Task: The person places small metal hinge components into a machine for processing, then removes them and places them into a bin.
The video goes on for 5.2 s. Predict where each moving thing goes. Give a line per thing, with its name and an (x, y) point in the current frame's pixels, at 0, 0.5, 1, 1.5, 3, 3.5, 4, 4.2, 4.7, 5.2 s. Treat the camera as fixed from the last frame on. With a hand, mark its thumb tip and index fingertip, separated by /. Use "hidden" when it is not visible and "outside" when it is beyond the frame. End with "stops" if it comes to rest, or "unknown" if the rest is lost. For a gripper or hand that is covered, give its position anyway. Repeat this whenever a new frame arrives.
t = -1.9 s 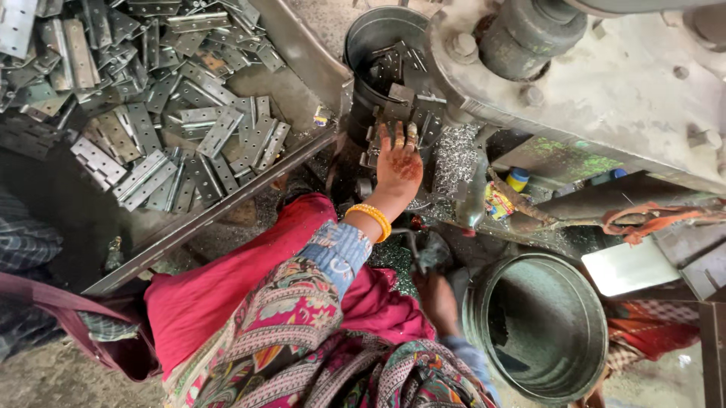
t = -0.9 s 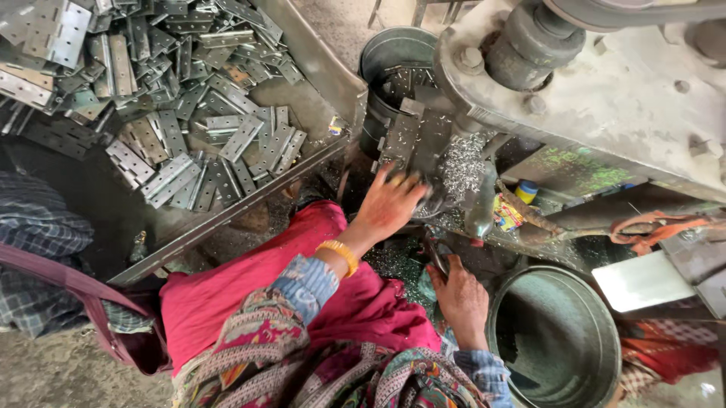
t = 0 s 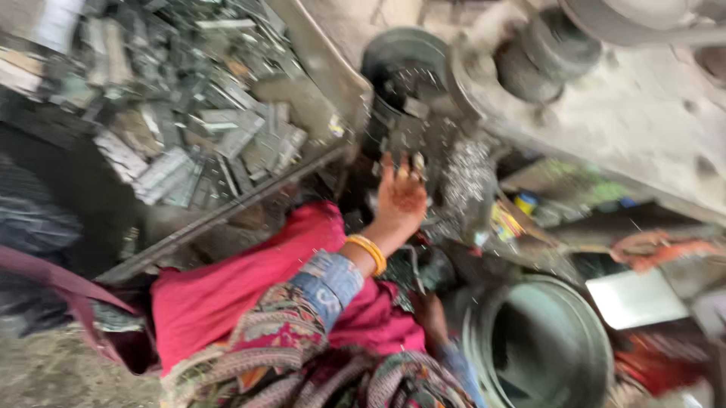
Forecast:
metal crank lever: (415, 272) (423, 264) (425, 255) (421, 253) (435, 251) (426, 254) (431, 248) (423, 256) stops
steel hinge: (422, 165) (425, 161) (430, 137) (429, 130) hidden hidden hidden hidden hidden hidden
steel hinge: (281, 148) (281, 148) (281, 148) (281, 148) (434, 131) (435, 125) (436, 133) (434, 116) (436, 128) (434, 131)
left hand: (396, 157)/(400, 135) (387, 157)/(399, 144) (391, 147)/(390, 132) (395, 148)/(393, 130) (391, 171)/(404, 150) (398, 162)/(408, 146) (395, 150)/(398, 135) (399, 152)/(396, 133) (403, 152)/(405, 134) (418, 153)/(421, 134)
right hand: (408, 283)/(419, 285) (419, 282)/(428, 290) (423, 283)/(432, 290) (421, 279)/(432, 284) (431, 264)/(449, 266) (428, 268)/(443, 272) (430, 270)/(441, 274) (422, 271)/(435, 272) (420, 278)/(432, 283) (421, 275)/(436, 279)

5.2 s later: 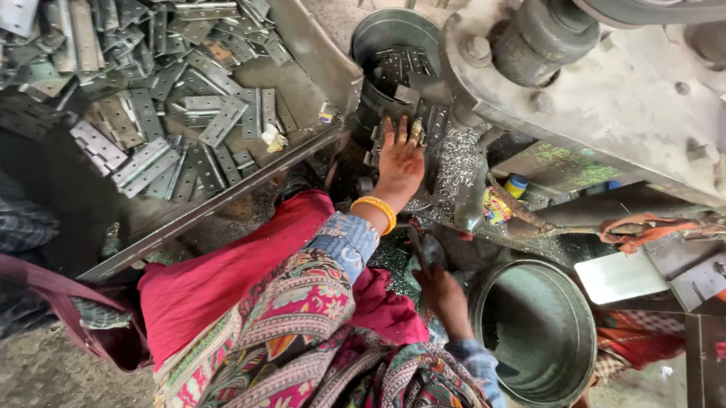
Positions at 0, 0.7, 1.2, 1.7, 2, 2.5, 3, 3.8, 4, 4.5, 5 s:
metal crank lever: (419, 252) (426, 254) (416, 255) (412, 251) (418, 246) (412, 252) (418, 259) (423, 260) (422, 259) (434, 247) (422, 251)
steel hinge: hidden (419, 161) (419, 155) (418, 150) (422, 137) (425, 126) (435, 126) hidden hidden hidden hidden
steel hinge: (223, 120) (223, 120) (223, 120) (223, 120) (223, 120) (223, 120) (223, 120) (266, 110) (360, 123) (438, 133) (439, 125)
left hand: (411, 147)/(415, 128) (420, 185)/(423, 179) (418, 170)/(418, 155) (392, 154)/(395, 132) (396, 147)/(397, 126) (384, 140)/(382, 119) (413, 157)/(414, 141) (283, 117)/(280, 117) (350, 143)/(362, 138) (424, 189)/(415, 182) (397, 152)/(399, 136)
right hand: (413, 270)/(428, 274) (418, 271)/(436, 252) (415, 271)/(426, 269) (409, 270)/(419, 275) (420, 267)/(431, 271) (410, 270)/(418, 276) (408, 275)/(418, 275) (419, 280)/(431, 288) (418, 275)/(429, 282) (429, 260)/(442, 257) (422, 270)/(434, 278)

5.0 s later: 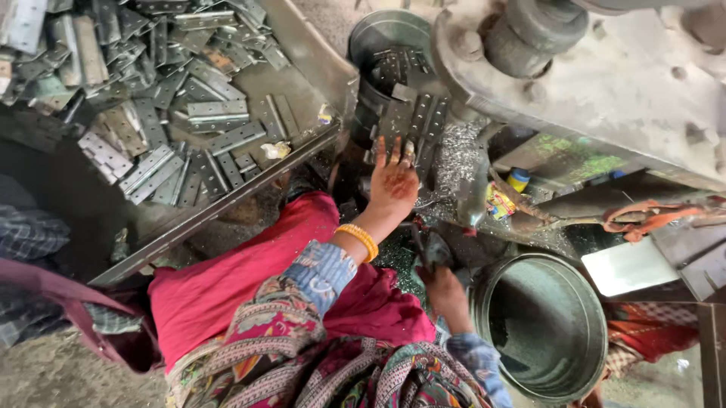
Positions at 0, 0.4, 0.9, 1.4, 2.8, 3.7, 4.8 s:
steel hinge: (105, 156) (105, 156) (105, 156) (105, 156) (419, 133) (404, 162) (412, 124)
left hand: (390, 151)/(392, 135) (391, 149)/(392, 130) (393, 148)/(393, 128) (386, 136)/(384, 118) (408, 166)/(411, 144) (405, 184)/(405, 169) (384, 136)/(376, 111)
right hand: (422, 268)/(434, 275) (422, 262)/(433, 267) (423, 270)/(433, 275) (411, 269)/(426, 270) (419, 274)/(437, 263) (418, 260)/(440, 247) (420, 266)/(432, 272)

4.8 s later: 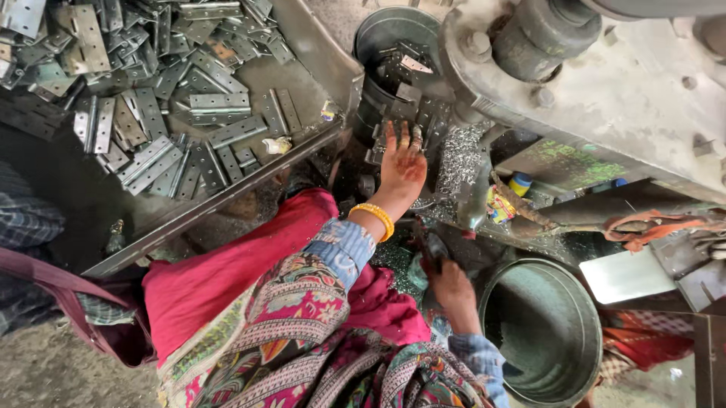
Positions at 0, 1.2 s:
left hand: (395, 138)/(389, 113) (220, 120)/(222, 96)

